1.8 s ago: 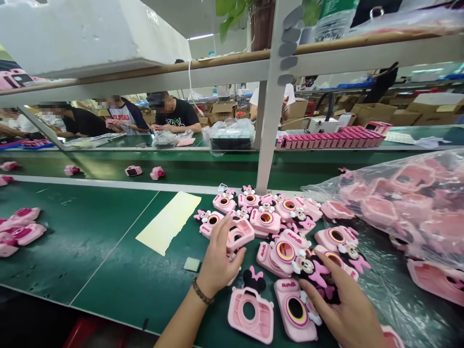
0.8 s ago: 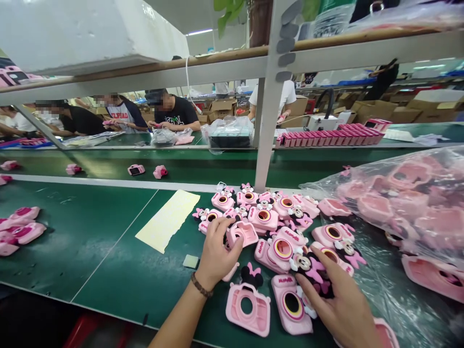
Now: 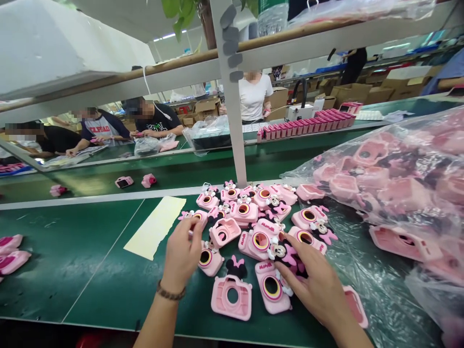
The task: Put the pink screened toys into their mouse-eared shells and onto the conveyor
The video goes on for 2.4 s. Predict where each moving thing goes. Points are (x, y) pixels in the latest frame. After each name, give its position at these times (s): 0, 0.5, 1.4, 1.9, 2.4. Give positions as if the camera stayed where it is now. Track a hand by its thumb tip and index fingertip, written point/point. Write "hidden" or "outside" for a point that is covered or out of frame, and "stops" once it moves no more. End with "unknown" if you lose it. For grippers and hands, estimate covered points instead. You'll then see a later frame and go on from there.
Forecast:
pink mouse-eared shell: (263, 239) (269, 232) (283, 233) (276, 237) (334, 219)
small green sponge block: (175, 264) (175, 264) (155, 267) stops
left hand: (202, 226)/(205, 228) (194, 277)/(177, 256) (157, 267)/(146, 254) (200, 279)/(192, 260) (220, 303)/(214, 271)
right hand: (280, 262)/(284, 235) (281, 258)/(289, 240) (280, 255)/(301, 269) (289, 257)/(296, 242) (330, 242)/(331, 238)

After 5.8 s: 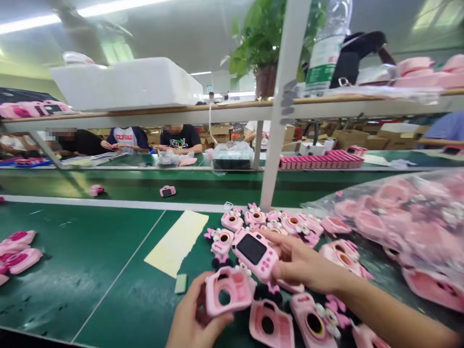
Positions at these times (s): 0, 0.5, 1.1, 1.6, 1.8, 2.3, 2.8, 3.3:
pink mouse-eared shell: hidden (275, 318) (266, 315) (271, 304) (265, 298) (248, 280) (248, 288) (287, 293)
pink toy camera with screen: (254, 253) (316, 343) (288, 324) (269, 307) (263, 302) (249, 286) (249, 292) (285, 296)
right hand: (266, 278)/(246, 232) outside/(290, 303) (312, 337)/(279, 279) (282, 316)/(282, 296) (276, 319)/(282, 297) (262, 286)/(263, 269) (269, 278)/(256, 269) (302, 285)/(275, 284)

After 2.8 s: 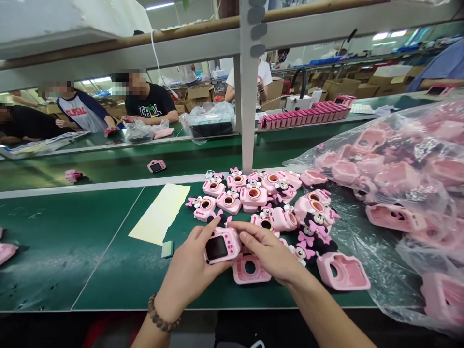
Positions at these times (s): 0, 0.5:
pink mouse-eared shell: (223, 243) (258, 240)
pink toy camera with screen: (220, 246) (252, 244)
left hand: (228, 256)/(220, 219) (252, 252)/(250, 224)
right hand: (237, 232)/(228, 226) (266, 233)/(244, 236)

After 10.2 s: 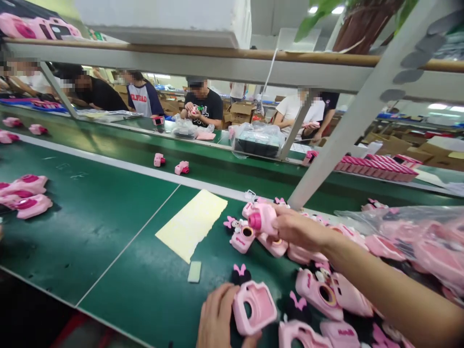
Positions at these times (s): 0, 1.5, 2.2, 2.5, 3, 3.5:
pink mouse-eared shell: (254, 306) (251, 317) (279, 336) (281, 318) (292, 293) (312, 310)
pink toy camera with screen: (262, 218) (259, 321) (272, 345) (274, 325) (287, 298) (310, 314)
left hand: (251, 328)/(239, 292) (252, 343)/(246, 296) outside/(255, 298) outside/(263, 287) (303, 323)/(284, 269) (309, 334)/(314, 282)
right hand: (268, 223)/(252, 210) (272, 347)/(259, 307) outside/(283, 321) outside/(294, 317) (306, 308)/(303, 294) (335, 318)/(324, 297)

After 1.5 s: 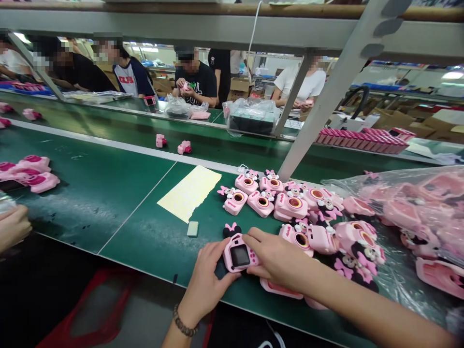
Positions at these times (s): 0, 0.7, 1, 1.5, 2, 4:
pink mouse-eared shell: (236, 253) (260, 261) (262, 250) (272, 234) (287, 243) (305, 157)
pink toy camera with screen: (242, 255) (254, 267) (257, 254) (268, 238) (285, 245) (305, 157)
left hand: (237, 269)/(233, 240) (259, 285)/(238, 238) (266, 271)/(245, 231) (275, 252)/(263, 218) (278, 258)/(286, 225) unknown
right hand: (250, 269)/(243, 246) (264, 281)/(258, 250) (266, 269)/(267, 247) (277, 241)/(277, 234) (296, 244)/(291, 233) (298, 161)/(304, 162)

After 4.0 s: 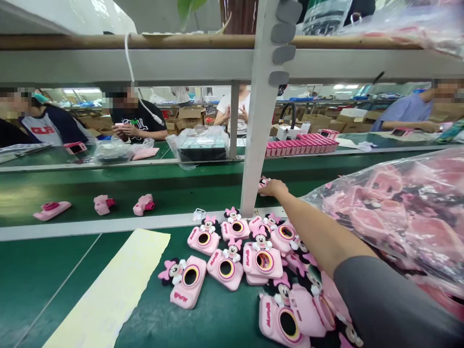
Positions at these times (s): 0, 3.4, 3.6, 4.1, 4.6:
pink mouse-eared shell: (265, 183) (298, 190) stops
pink mouse-eared shell: hidden (398, 277) (410, 287) (446, 292) outside
pink toy camera with screen: (265, 183) (298, 191) stops
right hand: (260, 189)/(266, 188) (373, 294)/(370, 266) (388, 294)/(389, 276) outside/(444, 281) outside

